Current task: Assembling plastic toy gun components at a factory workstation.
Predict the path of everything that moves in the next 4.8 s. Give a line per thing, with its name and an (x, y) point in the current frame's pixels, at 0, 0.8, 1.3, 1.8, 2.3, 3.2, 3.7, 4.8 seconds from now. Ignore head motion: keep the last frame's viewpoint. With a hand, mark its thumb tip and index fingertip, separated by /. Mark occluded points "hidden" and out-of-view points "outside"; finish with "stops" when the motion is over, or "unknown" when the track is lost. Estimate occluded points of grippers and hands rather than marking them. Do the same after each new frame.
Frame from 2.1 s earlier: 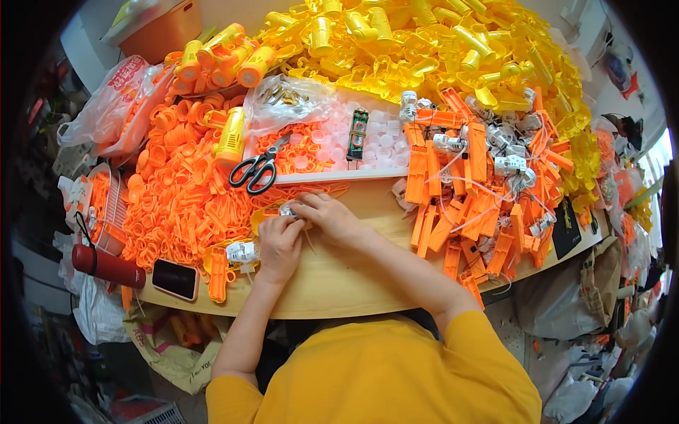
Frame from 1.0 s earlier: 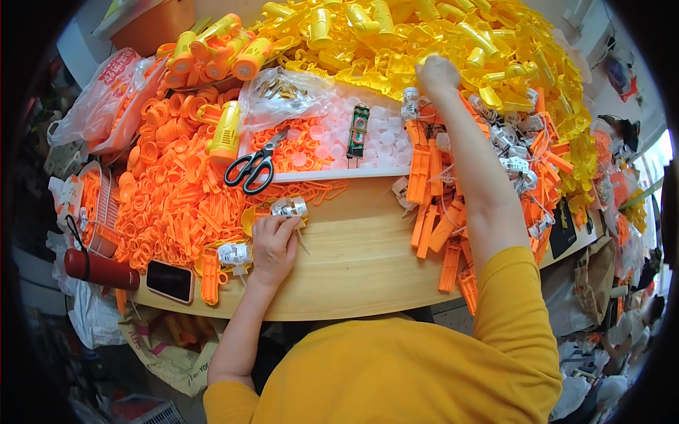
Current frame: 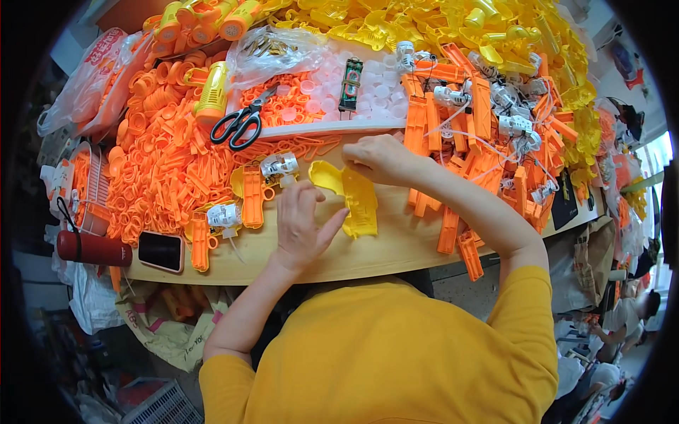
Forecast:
yellow toy gun shell half: (352, 191) (342, 214) stops
white motor module with tube: (405, 56) (404, 23) (427, 49) (347, 219) (375, 206) (387, 200) (381, 204) (371, 213)
orange battery holder: hidden hidden (381, 129) (312, 221) (289, 224) (326, 232) (328, 230) (315, 246)
left hand: (337, 209)/(323, 195) (350, 204)/(355, 192) (387, 143)/(374, 112) (344, 205)/(349, 200) (317, 205)/(313, 190) (332, 237)/(321, 213) (341, 237)/(335, 233) (338, 214)/(335, 215)
right hand: (354, 166)/(352, 158) (394, 34)/(406, 19) (453, 38)/(427, 31) (389, 189)/(354, 183) (359, 215)/(367, 192) (375, 186)/(381, 190) (400, 170)/(378, 179) (371, 236)/(359, 206)

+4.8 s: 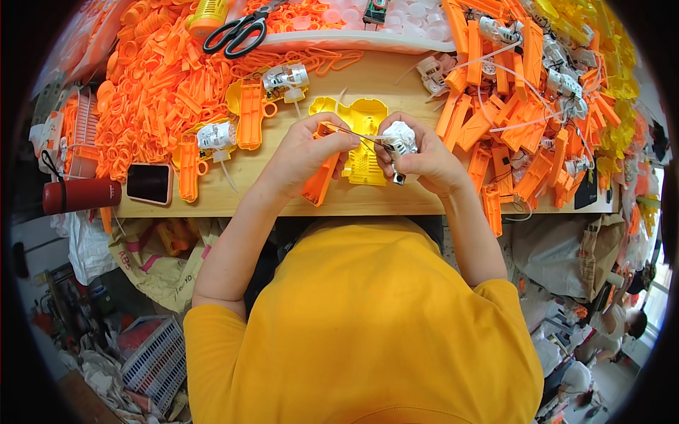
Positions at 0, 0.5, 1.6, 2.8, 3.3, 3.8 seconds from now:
white motor module with tube: (398, 139) (407, 120) (401, 128) (379, 97) (402, 130) (400, 133)
orange battery holder: (321, 173) (339, 151) hidden hidden hidden (280, 169)
left hand: (354, 137)/(350, 138) (361, 160)/(349, 131) (384, 170)/(378, 155) (360, 129)/(359, 123) (359, 139)/(357, 132) (366, 149)/(363, 142)
right hand: (392, 168)/(381, 131) (379, 131)/(394, 106) (383, 130)/(385, 117) (354, 85)/(359, 79) (410, 128)/(401, 112) (406, 129)/(402, 113)

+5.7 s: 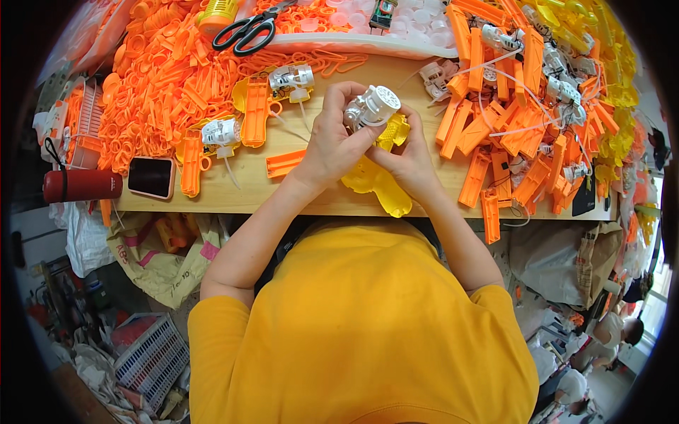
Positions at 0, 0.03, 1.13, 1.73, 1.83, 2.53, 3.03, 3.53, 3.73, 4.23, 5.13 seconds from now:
yellow toy gun shell half: (377, 173) (377, 173) (374, 158) (375, 150) (379, 148) (380, 178) (372, 129) (353, 117) (349, 119) (367, 120) (361, 120)
white motor module with tube: (370, 108) (370, 108) (360, 128) (362, 129) (366, 131) (412, 129) (380, 128) (378, 128) (377, 128) (376, 130) (386, 129)
orange battery holder: (287, 162) (287, 162) (287, 162) (287, 162) (287, 162) (287, 162) (287, 162) (287, 162) (287, 162) (287, 162) (290, 141)
left hand: (381, 121)/(365, 91) (379, 122)/(363, 92) (360, 149)/(356, 115) (358, 153)/(357, 120) (359, 153)/(359, 123) (398, 143)/(411, 105) (367, 137)/(367, 124) (366, 150)/(368, 140) (364, 152)/(364, 141) (358, 136)/(354, 138) (359, 148)/(360, 142)
right hand: (367, 150)/(383, 106) (365, 149)/(384, 105) (353, 159)/(388, 101) (342, 165)/(387, 109) (341, 149)/(386, 112) (412, 133)/(431, 119) (387, 143)/(391, 130) (378, 139)/(382, 131) (377, 138)/(385, 130) (380, 142)/(385, 131) (385, 144)/(396, 132)

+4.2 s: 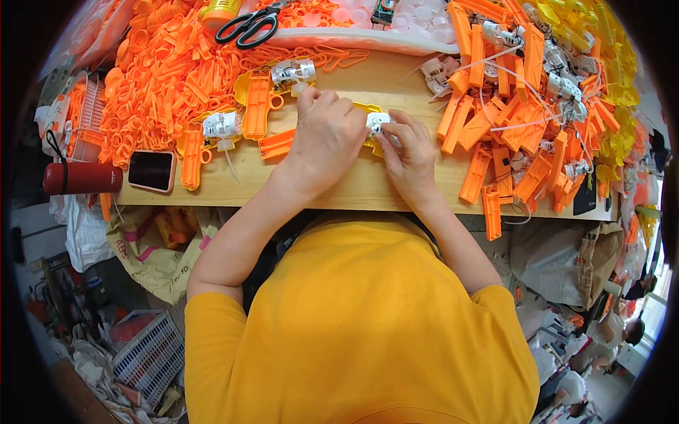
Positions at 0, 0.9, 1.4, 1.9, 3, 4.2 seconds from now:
yellow toy gun shell half: (368, 114) (363, 114) (375, 117) (372, 117) (361, 115) (351, 107)
white motor module with tube: (378, 124) (387, 124) (387, 123) (386, 125) (377, 124) (368, 111)
orange battery holder: (279, 144) (285, 132) (294, 125) hidden (342, 122) (337, 120)
left hand: (359, 130)/(355, 131) (360, 142)/(361, 136) (368, 121)/(364, 119) (363, 120)/(357, 117) (344, 128)/(346, 103) (341, 120)/(335, 97)
right hand: (381, 137)/(387, 125) (386, 139)/(398, 127) (387, 138)/(398, 125) (386, 138)/(397, 126) (375, 138)/(386, 127) (368, 125)/(378, 114)

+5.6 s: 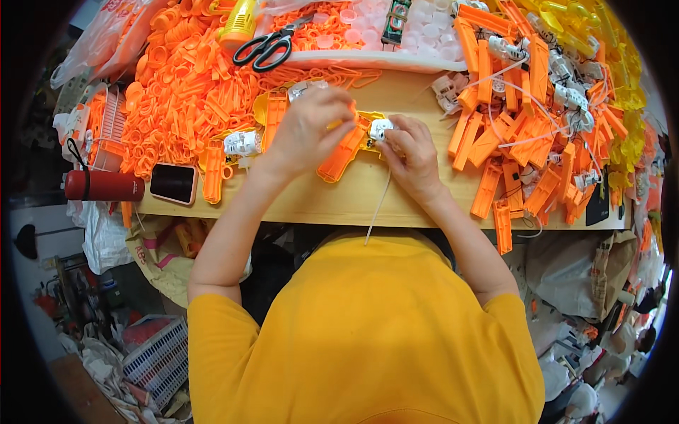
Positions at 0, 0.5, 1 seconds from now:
yellow toy gun shell half: (366, 124) (351, 123) (352, 121)
small orange trigger piece: (351, 107) (365, 158) (366, 156)
left hand: (350, 123)/(344, 117) (363, 170)/(363, 159) (367, 166)/(364, 158)

